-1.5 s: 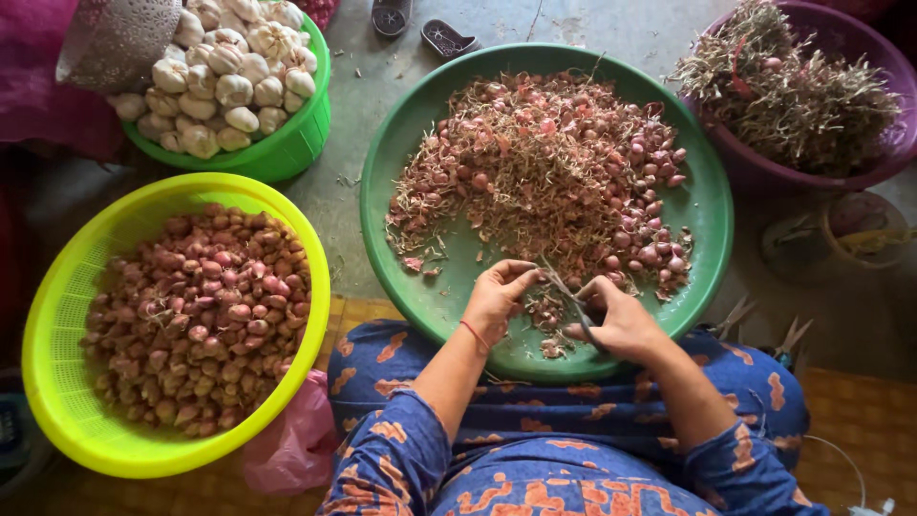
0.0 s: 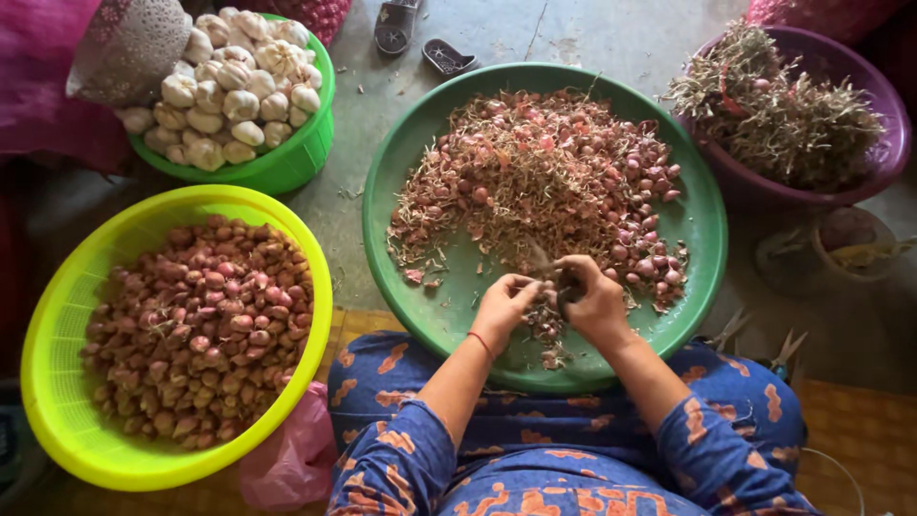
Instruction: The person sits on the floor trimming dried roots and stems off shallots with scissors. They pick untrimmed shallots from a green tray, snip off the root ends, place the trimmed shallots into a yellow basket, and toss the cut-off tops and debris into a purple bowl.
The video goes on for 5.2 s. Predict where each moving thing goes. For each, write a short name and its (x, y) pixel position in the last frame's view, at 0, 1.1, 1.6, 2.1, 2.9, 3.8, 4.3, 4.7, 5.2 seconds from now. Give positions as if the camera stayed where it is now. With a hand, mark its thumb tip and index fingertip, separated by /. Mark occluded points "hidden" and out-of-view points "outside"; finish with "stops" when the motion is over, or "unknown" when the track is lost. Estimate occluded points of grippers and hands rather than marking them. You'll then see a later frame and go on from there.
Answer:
black-handled scissors: (556, 277) (599, 300) (550, 250) (572, 287) (576, 320) (558, 311) (576, 282) (544, 299) (581, 273)
left hand: (538, 284)/(540, 284) (549, 331)/(550, 321) (553, 311)/(547, 311) (538, 288)/(541, 287) (541, 294)/(538, 288) (527, 286)/(532, 283) (501, 276)/(526, 282) (502, 274)/(523, 289) (541, 297)/(546, 296)
right hand: (549, 290)/(557, 263) (584, 321)/(601, 299) (564, 258)/(560, 229) (548, 296)/(560, 263) (563, 334)/(573, 319) (545, 336)/(564, 311) (557, 310)/(571, 279) (540, 308)/(544, 280) (555, 291)/(568, 265)

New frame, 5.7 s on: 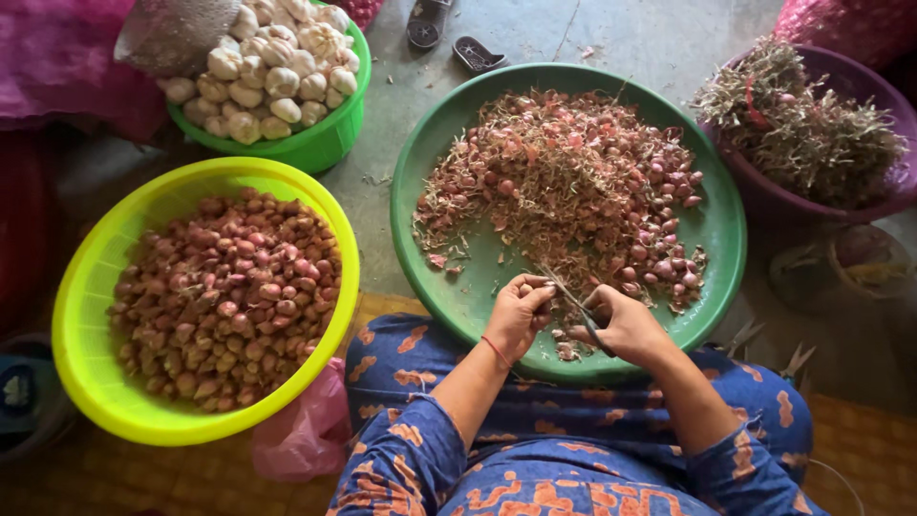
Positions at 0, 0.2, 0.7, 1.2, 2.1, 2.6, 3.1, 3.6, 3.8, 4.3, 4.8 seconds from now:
black-handled scissors: (579, 307) (579, 315) (477, 302) (669, 273) (635, 261) (637, 289) (602, 312) (640, 267) (639, 261) (590, 275) (602, 304)
left hand: (550, 288)/(544, 283) (540, 291)/(538, 286) (323, 273)/(290, 257) (577, 347)/(597, 329) (599, 282)/(597, 275) (584, 266)/(582, 255) (575, 288)/(569, 282) (580, 279)/(583, 274) (575, 280)/(587, 271) (587, 278)/(580, 274) (570, 283)/(567, 271)
right hand: (570, 335)/(585, 316) (564, 331)/(578, 312) (453, 318)/(458, 282) (645, 270)/(668, 246) (606, 267)/(619, 242) (617, 303)/(634, 281) (593, 324)/(603, 312) (620, 268)/(630, 243) (629, 275)/(639, 250) (594, 288)/(600, 261) (595, 332)/(616, 303)

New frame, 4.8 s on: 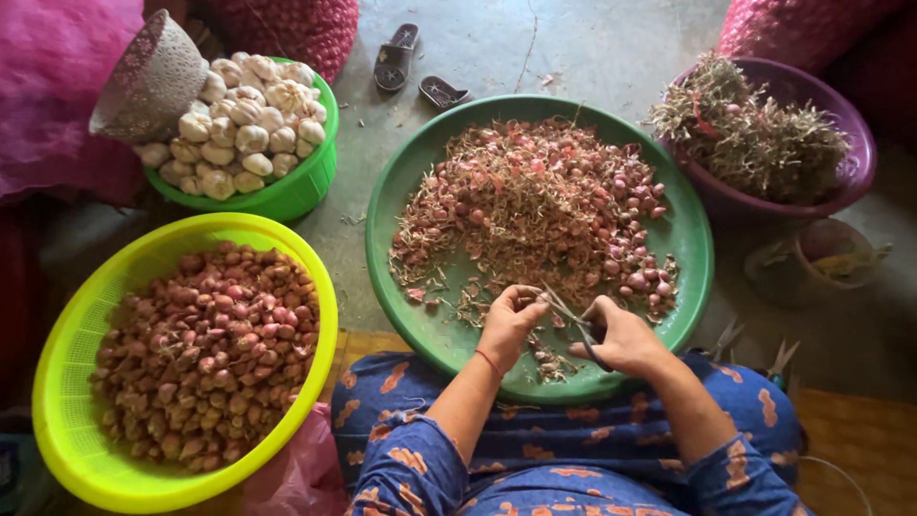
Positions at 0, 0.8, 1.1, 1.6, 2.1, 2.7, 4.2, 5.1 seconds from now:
black-handled scissors: (577, 322) (600, 297) (596, 296) (591, 331) (583, 261) (576, 310) (582, 329) (603, 271)
small shallot with dry stem: hidden (578, 301) (562, 305) (559, 315) hidden hidden hidden hidden
left hand: (545, 305)/(541, 293) (560, 308)/(560, 298) (559, 306)/(556, 300) (564, 318)/(559, 314) (543, 301)/(542, 308) (544, 306)/(538, 300) (558, 323)/(558, 316) (565, 319)/(567, 302)
right hand: (573, 352)/(592, 321) (573, 306)/(585, 282) (570, 307)/(582, 288) (584, 355)/(595, 339) (577, 273)/(584, 246) (567, 339)/(585, 309) (581, 356)/(591, 335) (574, 291)/(582, 269)

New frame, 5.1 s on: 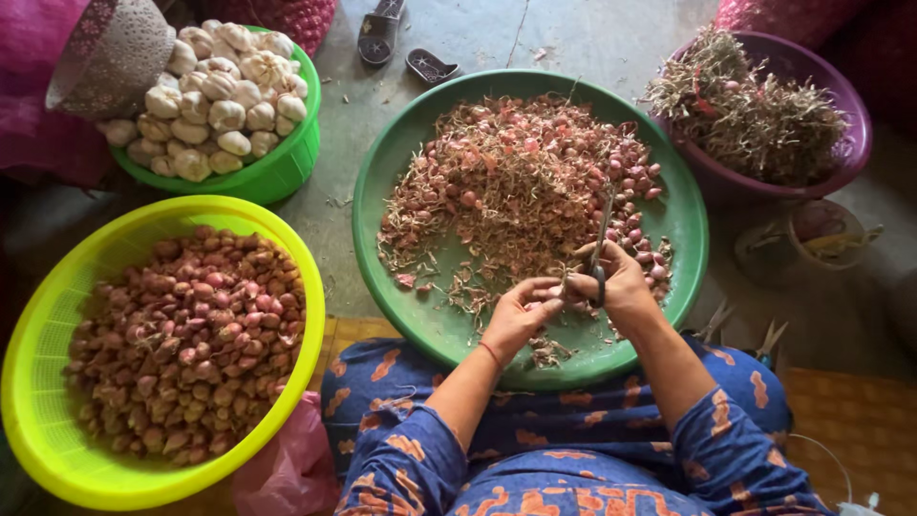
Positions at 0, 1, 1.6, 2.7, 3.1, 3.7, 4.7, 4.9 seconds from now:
black-handled scissors: (599, 255) (595, 279) (596, 278) (658, 269) (614, 278) (570, 264) (575, 326) (572, 324)
left hand: (559, 304)/(561, 287) (539, 290)/(538, 295) (554, 294)/(560, 294) (584, 400)/(587, 372) (513, 381)/(515, 366) (544, 307)/(545, 300) (532, 296)/(532, 293) (535, 298)/(536, 294)
right hand: (569, 277)/(578, 253) (592, 301)/(606, 273) (564, 296)/(574, 264) (636, 276)/(666, 247) (596, 288)/(613, 263) (567, 272)/(578, 253) (559, 341)/(574, 327) (555, 340)/(569, 322)

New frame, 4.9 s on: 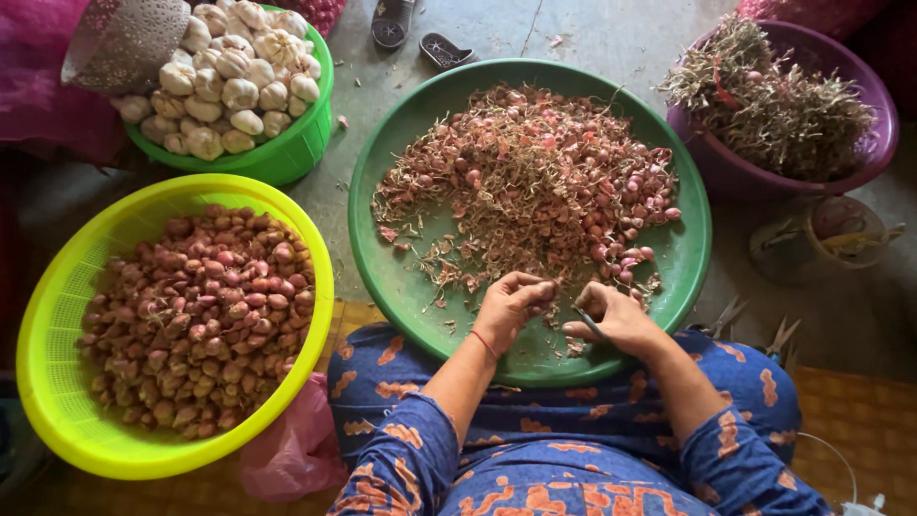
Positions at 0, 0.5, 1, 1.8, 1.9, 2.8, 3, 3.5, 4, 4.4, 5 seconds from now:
black-handled scissors: (580, 314) (610, 239) (583, 270) (580, 311) (587, 313) (595, 265) (592, 281) (588, 312) (589, 266) (599, 275) (585, 225)
left hand: (544, 286)/(545, 283) (537, 282)/(539, 278) (541, 284)/(539, 264) (554, 297)/(544, 275) (552, 297)/(544, 275) (551, 289)/(554, 282) (546, 287)/(544, 274) (551, 290)/(549, 286) (532, 275)/(533, 283) (558, 291)/(563, 287) (532, 287)/(537, 281)
right hand: (563, 329)/(577, 312) (599, 235)/(611, 220) (561, 287)/(583, 260) (563, 327)/(579, 312) (565, 324)/(577, 311) (566, 285)/(574, 256) (579, 304)/(593, 273) (575, 333)/(588, 320) (595, 282)/(600, 259) (576, 284)/(584, 257) (592, 233)/(594, 200)

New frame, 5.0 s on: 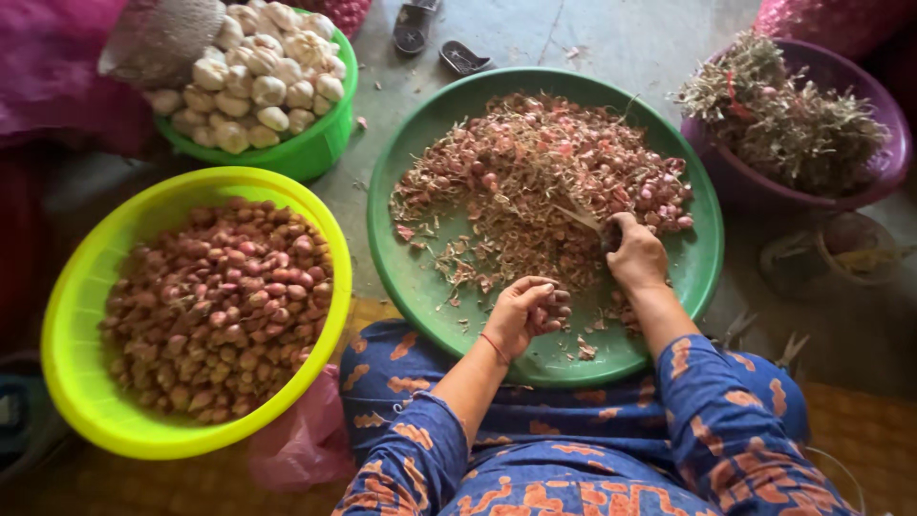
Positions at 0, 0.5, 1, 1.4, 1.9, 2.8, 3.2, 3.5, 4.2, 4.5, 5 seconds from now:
black-handled scissors: (600, 229) (592, 285) (595, 289) (589, 312) (601, 305) (374, 302) (277, 278) (256, 264) (167, 308) (173, 304) (174, 305)
small pink shallot: hidden (565, 281) (538, 277) (548, 288) (553, 291) hidden hidden hidden hidden hidden hidden
left hand: (546, 289)/(551, 283) (558, 287)/(555, 277) (537, 279)/(526, 265) (550, 290)/(549, 281) (551, 291)/(554, 286) outside unknown
right hand: (606, 238)/(610, 206) (566, 288)/(571, 264) (584, 316)/(598, 291) (580, 337)/(590, 316) (579, 314)/(582, 288) (361, 327)/(367, 288) (297, 284)/(283, 259) (282, 285)/(266, 257) (202, 322)/(168, 300) stops

